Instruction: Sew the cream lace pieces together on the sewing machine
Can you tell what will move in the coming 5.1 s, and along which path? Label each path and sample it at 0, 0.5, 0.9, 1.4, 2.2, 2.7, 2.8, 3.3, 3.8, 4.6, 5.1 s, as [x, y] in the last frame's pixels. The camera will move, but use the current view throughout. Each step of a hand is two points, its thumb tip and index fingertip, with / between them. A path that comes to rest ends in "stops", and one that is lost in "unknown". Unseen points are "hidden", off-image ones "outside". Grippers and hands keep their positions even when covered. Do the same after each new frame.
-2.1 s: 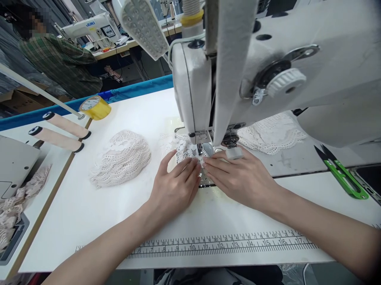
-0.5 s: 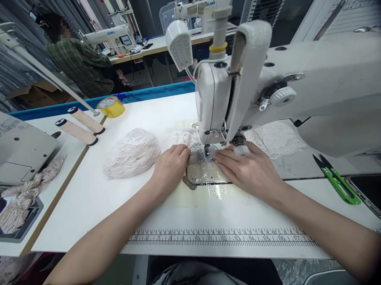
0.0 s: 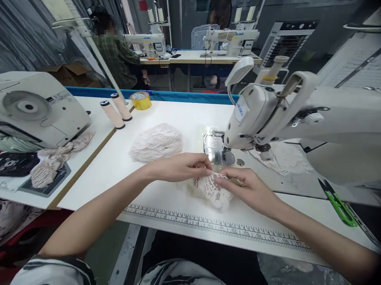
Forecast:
cream lace piece: [212, 188] [154, 133] [162, 137] hidden hidden hidden hidden hidden hidden hidden hidden
cream lace piece: hidden hidden hidden [274, 152] [276, 164] [231, 196] [224, 198] [221, 194] [225, 189] [226, 192] [226, 194]
left hand: [212, 176]/[209, 177] [143, 119]/[144, 129] [150, 123]/[153, 122] [224, 171]/[220, 172] [233, 180]/[242, 170] [231, 174]/[230, 174] [232, 178]/[229, 177] [222, 173]/[218, 167] [222, 168]/[228, 167] [221, 169]/[228, 171] [222, 170]/[228, 172]
right hand: [216, 178]/[218, 188] [162, 125]/[170, 135] [186, 139]/[185, 140] [280, 163]/[275, 161] [268, 169]/[267, 172] [261, 205]/[262, 211] [256, 202]/[257, 203] [228, 173]/[231, 176] [238, 173]/[233, 167] [238, 176]/[233, 170] [237, 178]/[232, 173]

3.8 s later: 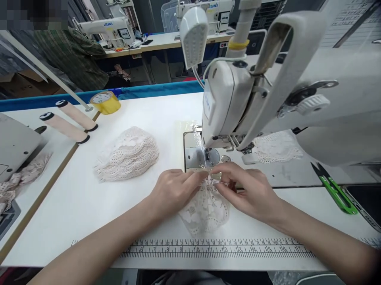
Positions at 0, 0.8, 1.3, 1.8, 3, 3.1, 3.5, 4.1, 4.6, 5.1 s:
cream lace piece: [205, 206] [205, 211] [206, 212] [206, 211] [214, 194] [214, 193] [212, 188] [212, 185] [213, 179] [207, 168]
left hand: [199, 177]/[207, 174] [198, 179]/[207, 179] [200, 180]/[207, 180] [205, 184]/[210, 174] [211, 187]/[214, 175] [211, 184]/[214, 172] [213, 180]/[213, 168] [210, 179]/[213, 166] [209, 175]/[212, 163] [194, 189]/[198, 192]
right hand: [219, 180]/[212, 174] [218, 185]/[211, 180] [218, 187]/[210, 183] [221, 184]/[213, 188] [219, 161]/[219, 161] [221, 165]/[216, 163] [223, 167]/[216, 160] [227, 169]/[216, 158] [228, 166]/[216, 154] [225, 182]/[228, 189]

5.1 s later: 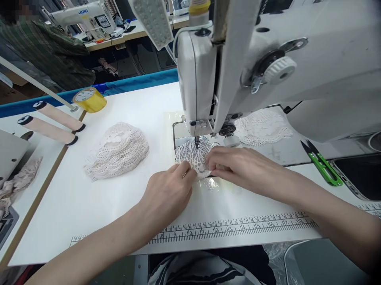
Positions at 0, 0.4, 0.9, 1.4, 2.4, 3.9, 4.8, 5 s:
cream lace piece: [195, 157] [197, 154] [201, 149] [200, 157] [194, 147] [189, 143] [186, 135] [186, 135]
left hand: [184, 178]/[189, 181] [191, 170]/[195, 167] [193, 156]/[189, 163] [200, 171]/[195, 176] [195, 163]/[203, 155] [198, 169]/[203, 156] [196, 164]/[200, 154] [197, 164]/[199, 152]
right hand: [214, 167]/[217, 174] [212, 159]/[211, 167] [217, 148]/[214, 154] [215, 162]/[214, 169] [214, 154]/[206, 158] [210, 154]/[202, 159] [207, 153]/[205, 155] [207, 153]/[205, 153]

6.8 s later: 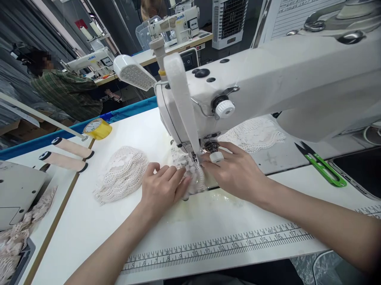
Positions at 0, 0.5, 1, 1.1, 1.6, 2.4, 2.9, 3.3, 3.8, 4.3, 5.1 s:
cream lace piece: [190, 170] [202, 181] [203, 183] [203, 183] [198, 171] [199, 171] [199, 170] [198, 167] [194, 165] [191, 160] [187, 154]
left hand: [188, 174]/[187, 168] [194, 181]/[197, 169] [204, 190]/[201, 170] [204, 190]/[201, 170] [199, 195]/[201, 184] [193, 188]/[198, 176] [192, 183]/[198, 171] [190, 178]/[197, 167] [192, 182]/[198, 173] [195, 182]/[198, 172] [195, 180]/[197, 169]
right hand: [216, 161]/[208, 167] [220, 167]/[204, 167] [211, 165]/[205, 164] [211, 165]/[205, 163] [208, 173]/[206, 178] [209, 177]/[205, 184] [211, 172]/[205, 179] [211, 169]/[203, 174] [207, 173]/[199, 174] [208, 170]/[200, 172] [210, 167]/[199, 166]

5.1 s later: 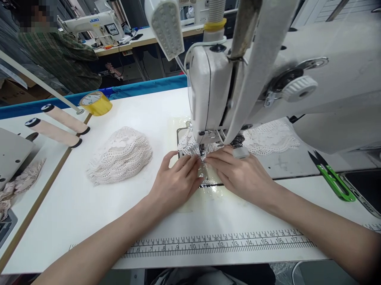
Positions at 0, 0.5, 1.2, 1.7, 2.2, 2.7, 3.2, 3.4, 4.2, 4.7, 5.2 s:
cream lace piece: [196, 146] [193, 142] [187, 136] [203, 203] [192, 190] [193, 189] [193, 187] [194, 187] [193, 199] [194, 196] [192, 208]
left hand: [201, 174]/[205, 163] [202, 172]/[201, 156] [195, 162]/[194, 149] [199, 182]/[196, 174] [183, 175]/[192, 164] [193, 176]/[195, 174] [189, 173]/[182, 184] [187, 175]/[183, 186] [201, 190]/[207, 191] [195, 188]/[202, 185] [196, 184]/[199, 185]
right hand: [220, 162]/[207, 160] [221, 161]/[207, 159] [224, 154]/[211, 153] [221, 156]/[211, 155] [200, 185]/[201, 184] [206, 176]/[205, 172] [206, 175]/[205, 169] [205, 176]/[204, 174] [219, 200]/[214, 209] [219, 204]/[211, 208] [209, 181]/[210, 189]

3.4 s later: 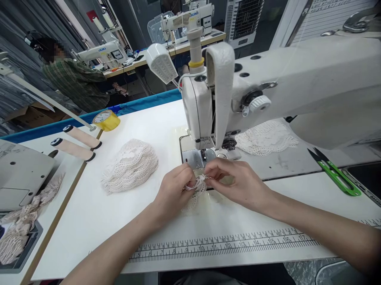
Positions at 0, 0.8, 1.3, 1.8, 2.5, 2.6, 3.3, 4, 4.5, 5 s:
cream lace piece: [197, 190] [196, 201] [198, 199] [198, 210] [198, 178] [198, 176] [199, 172] [197, 169] [190, 167] [192, 168]
left hand: [191, 179]/[187, 189] [204, 192]/[209, 193] [198, 191]/[204, 187] [200, 188]/[203, 189] [209, 186]/[209, 171] [209, 183]/[209, 169] [210, 182]/[210, 167] [208, 178]/[208, 163] [190, 185]/[199, 188] [200, 165]/[205, 164]
right hand: [207, 179]/[206, 177] [220, 200]/[216, 209] [221, 204]/[214, 209] [211, 183]/[212, 191] [216, 165]/[209, 165] [218, 167]/[211, 165] [221, 165]/[212, 162] [223, 163]/[214, 161] [219, 175]/[211, 173] [216, 160]/[211, 162]

